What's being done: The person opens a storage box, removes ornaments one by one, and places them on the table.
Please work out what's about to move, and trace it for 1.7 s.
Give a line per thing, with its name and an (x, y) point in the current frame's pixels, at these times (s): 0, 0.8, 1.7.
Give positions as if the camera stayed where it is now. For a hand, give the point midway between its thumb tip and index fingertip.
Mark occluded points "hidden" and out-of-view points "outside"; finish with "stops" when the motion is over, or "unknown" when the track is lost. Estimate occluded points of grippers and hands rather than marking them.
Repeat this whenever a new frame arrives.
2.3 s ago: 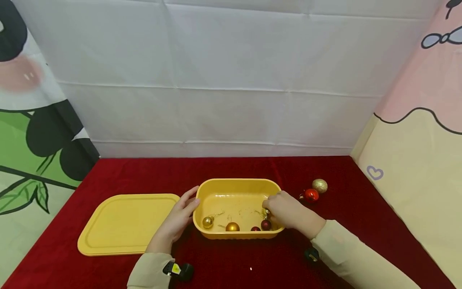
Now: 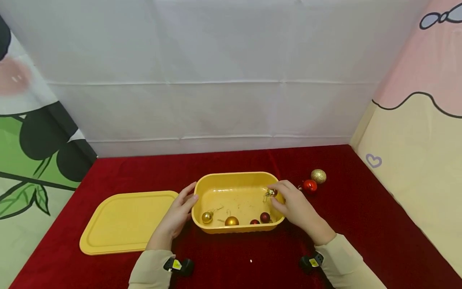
small shiny gold ball ornament: (272, 192) (292, 179) (317, 175)
right hand: (263, 193) (285, 179) (309, 173)

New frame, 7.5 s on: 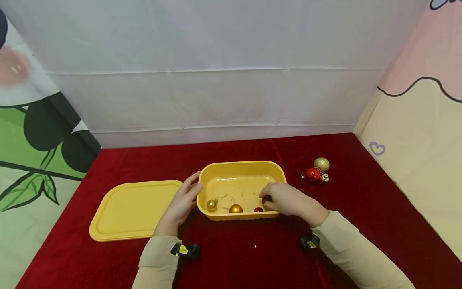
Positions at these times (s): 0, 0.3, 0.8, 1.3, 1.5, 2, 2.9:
dark red ball ornament: (267, 200) (265, 195) (265, 193) (266, 187) (272, 182) (284, 175) (308, 161)
right hand: (258, 202) (255, 196) (255, 194) (258, 185) (263, 182) (276, 175) (300, 161)

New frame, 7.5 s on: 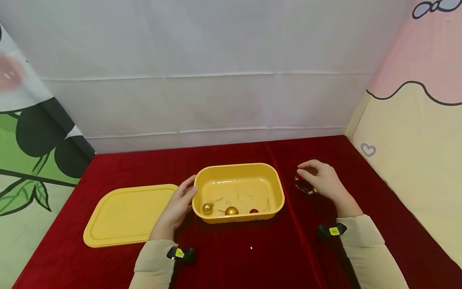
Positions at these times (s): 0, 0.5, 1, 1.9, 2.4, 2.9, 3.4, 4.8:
small dark red ball ornament: (254, 212) (254, 212) (254, 212) (254, 212) (254, 211) (253, 210) (252, 210) (251, 197)
right hand: (291, 169) (278, 175) (266, 180) (246, 196) (242, 205) (244, 212) (244, 212) (244, 197)

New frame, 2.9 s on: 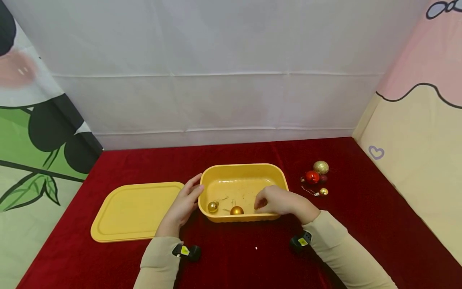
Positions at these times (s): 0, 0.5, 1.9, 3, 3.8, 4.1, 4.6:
small dark red ball ornament: (258, 210) (258, 210) (257, 197) (276, 185) (294, 176) (299, 175) (312, 172)
right hand: (250, 212) (249, 212) (249, 197) (269, 184) (285, 176) (290, 174) (303, 170)

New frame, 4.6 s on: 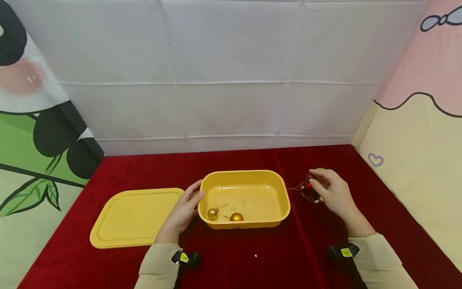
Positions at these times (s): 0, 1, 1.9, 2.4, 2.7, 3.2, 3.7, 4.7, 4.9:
small dark red ball ornament: (311, 177) (330, 183) hidden hidden hidden hidden hidden (326, 193) (326, 193)
right hand: (303, 176) (322, 180) (319, 191) (318, 188) (317, 184) (307, 182) (297, 183) (272, 187) (267, 188)

